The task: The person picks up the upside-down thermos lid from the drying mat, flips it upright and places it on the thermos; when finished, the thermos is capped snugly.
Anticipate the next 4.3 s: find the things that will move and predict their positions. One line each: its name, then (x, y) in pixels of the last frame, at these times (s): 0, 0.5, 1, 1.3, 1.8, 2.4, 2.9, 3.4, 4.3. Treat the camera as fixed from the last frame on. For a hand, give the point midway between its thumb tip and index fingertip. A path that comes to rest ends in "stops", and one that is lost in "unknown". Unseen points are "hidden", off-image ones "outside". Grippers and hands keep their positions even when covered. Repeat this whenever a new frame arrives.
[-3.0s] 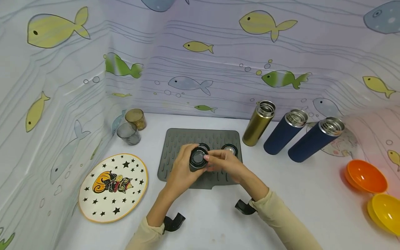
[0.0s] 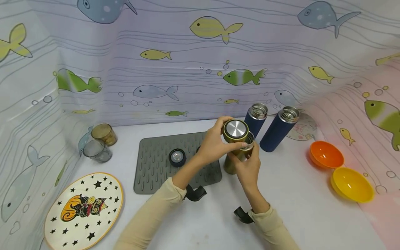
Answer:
gold thermos lid: (236, 131) (245, 136) stops
left hand: (236, 132) (244, 136) (244, 135) (244, 137) (246, 136) (244, 136) stops

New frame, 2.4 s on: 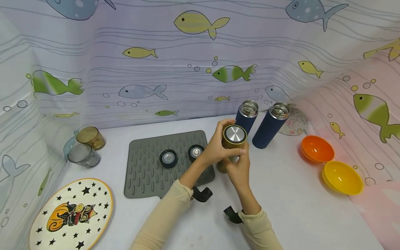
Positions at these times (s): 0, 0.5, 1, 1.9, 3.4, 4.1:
gold thermos lid: (234, 136) (234, 136) (234, 136) (234, 136) (219, 101) (219, 101)
gold thermos: (227, 158) (227, 157) (227, 157) (226, 156) (215, 120) (215, 118)
left hand: (234, 135) (234, 134) (235, 134) (234, 132) (161, 155) (170, 160)
right hand: (226, 148) (226, 147) (226, 147) (225, 147) (212, 111) (196, 149)

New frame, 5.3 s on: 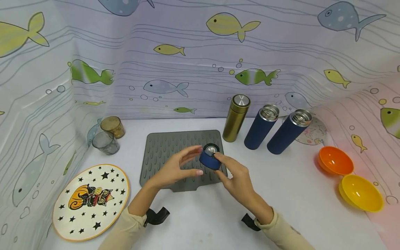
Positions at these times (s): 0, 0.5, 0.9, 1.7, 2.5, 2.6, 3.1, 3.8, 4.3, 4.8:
blue lid with dark top: (210, 160) (215, 167) (217, 166) (241, 126) (256, 137) (258, 138) (258, 141) stops
blue thermos: (260, 128) (260, 128) (260, 128) (262, 127) (248, 158) stops
left hand: (197, 160) (211, 168) (220, 168) (243, 126) (256, 138) (259, 140) (257, 142) (258, 139) stops
right hand: (211, 164) (217, 170) (220, 170) (261, 118) (246, 148) stops

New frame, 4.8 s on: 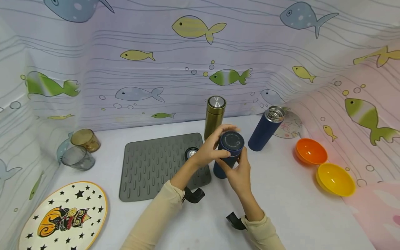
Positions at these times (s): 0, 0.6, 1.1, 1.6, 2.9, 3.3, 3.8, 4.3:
blue lid with dark top: (232, 142) (231, 143) (231, 142) (226, 147) (244, 106) stops
blue lid with silver top: (191, 154) (191, 154) (191, 154) (191, 154) (192, 156) (189, 157) (188, 169) (194, 164)
blue thermos: (225, 161) (224, 161) (224, 163) (220, 165) (236, 124) stops
left hand: (232, 139) (233, 138) (233, 141) (230, 151) (190, 157) (190, 157) (191, 171) (184, 165)
right hand: (223, 152) (223, 152) (222, 153) (218, 154) (236, 115) (222, 139) (192, 170) (197, 168)

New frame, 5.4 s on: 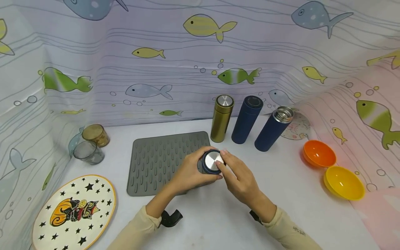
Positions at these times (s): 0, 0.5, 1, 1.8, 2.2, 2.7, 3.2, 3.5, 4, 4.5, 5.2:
blue lid with silver top: (212, 162) (226, 133) (239, 124) (241, 132) (242, 137) stops
blue thermos: (273, 129) (273, 129) (273, 130) (235, 157) stops
left hand: (216, 163) (229, 135) (241, 125) (243, 132) (242, 138) (240, 137) (241, 138) (241, 135) (242, 139) (239, 135) (240, 136)
right hand: (217, 165) (278, 125) (273, 123) (233, 147) stops

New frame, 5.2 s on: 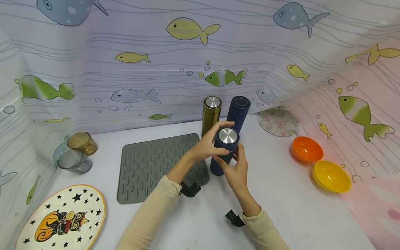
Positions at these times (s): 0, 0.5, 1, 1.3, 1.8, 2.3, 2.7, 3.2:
blue lid with silver top: (227, 138) (227, 137) (227, 138) (227, 138) (226, 140) (223, 144) (225, 146) (241, 137)
blue thermos: (221, 158) (221, 159) (221, 159) (221, 160) (220, 159) (219, 161) (219, 162) (230, 155)
left hand: (228, 136) (228, 135) (226, 136) (226, 133) (224, 136) (227, 143) (227, 149) (222, 142)
right hand: (220, 148) (220, 148) (220, 148) (219, 148) (219, 149) (217, 152) (217, 154) (231, 146)

